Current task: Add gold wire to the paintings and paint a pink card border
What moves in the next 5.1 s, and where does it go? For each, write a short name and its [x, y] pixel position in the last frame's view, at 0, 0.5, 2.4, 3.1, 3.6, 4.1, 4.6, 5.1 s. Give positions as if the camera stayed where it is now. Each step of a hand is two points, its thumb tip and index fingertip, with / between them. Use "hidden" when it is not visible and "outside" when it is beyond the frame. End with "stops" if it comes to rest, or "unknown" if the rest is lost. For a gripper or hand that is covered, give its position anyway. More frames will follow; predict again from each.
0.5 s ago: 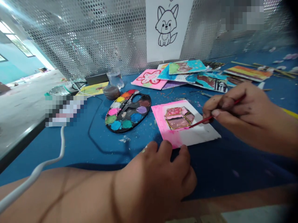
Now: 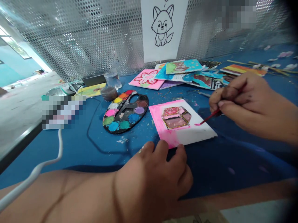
red paintbrush: [216, 113] [223, 93] [201, 93] [204, 93] [204, 92] [201, 91] [202, 92] [217, 78]
left hand: [183, 182]/[179, 169] [185, 183]/[178, 169] [187, 186]/[178, 168] [194, 194]/[178, 167] [192, 192]/[176, 168] [194, 194]/[176, 168] [195, 193]/[176, 168] [193, 190]/[179, 166]
right hand: [217, 107]/[229, 98] [221, 90]/[237, 79] [206, 91]/[216, 81] [205, 92]/[217, 80] [208, 90]/[219, 79] [203, 92]/[216, 80] [206, 92]/[217, 79] [219, 76]/[234, 66]

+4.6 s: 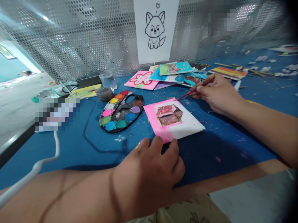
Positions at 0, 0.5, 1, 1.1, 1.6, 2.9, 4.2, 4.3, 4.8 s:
red paintbrush: [192, 92] [205, 79] [114, 67] [108, 73] [107, 79] [107, 97] [107, 101] [105, 101] [105, 98]
left hand: [188, 183]/[171, 162] [186, 180]/[174, 160] [182, 170]/[182, 160] [181, 164]/[179, 161] [181, 164]/[180, 161] [188, 171]/[184, 159] [182, 170]/[183, 161] [184, 170]/[183, 161] [186, 168]/[183, 160]
right hand: [196, 92]/[205, 80] [206, 77]/[218, 68] [115, 61]/[117, 59] [108, 69]/[110, 68] [108, 73]/[108, 73] [104, 92]/[105, 91] [103, 94]/[103, 92] stops

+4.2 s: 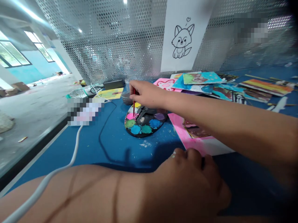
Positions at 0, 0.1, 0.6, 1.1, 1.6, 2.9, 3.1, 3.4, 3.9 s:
left hand: [219, 193]/[215, 181] [222, 193]/[216, 181] [225, 191]/[216, 180] [222, 192]/[216, 182] [223, 191]/[215, 181] [217, 188]/[213, 181] [221, 190]/[214, 181] [213, 186]/[211, 181] [212, 185]/[209, 179]
right hand: [131, 97]/[132, 96] [130, 97]/[131, 96] [131, 96]/[130, 95] [131, 95]/[131, 94] [128, 96]/[127, 96] [130, 101]/[130, 98] [129, 104]/[131, 97] [125, 102]/[129, 97] [129, 106]/[127, 101]

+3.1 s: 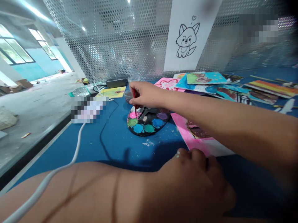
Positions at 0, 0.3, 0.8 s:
left hand: [224, 192]/[217, 182] [217, 188]/[214, 182] [215, 186]/[212, 181]

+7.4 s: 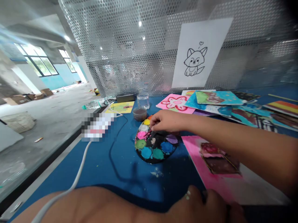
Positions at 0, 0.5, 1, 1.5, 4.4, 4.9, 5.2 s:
red paintbrush: [152, 129] [239, 133] [237, 133] [236, 134] [242, 138] [262, 153] [272, 163]
left hand: outside/[227, 213] outside outside outside stops
right hand: [153, 128]/[151, 129] [246, 128]/[238, 134] unknown

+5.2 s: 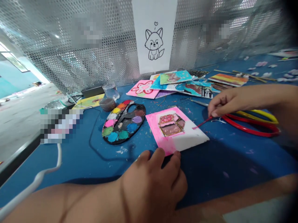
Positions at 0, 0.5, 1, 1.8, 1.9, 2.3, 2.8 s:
red paintbrush: [207, 120] [207, 122] [204, 121] [210, 123] [201, 118] [195, 108] [196, 113]
right hand: [206, 114]/[208, 116] [209, 119]/[208, 120] [208, 119]/[207, 119] [209, 119]/[209, 119] [207, 116]/[207, 115] [199, 108]/[197, 108] [196, 110]/[197, 112]

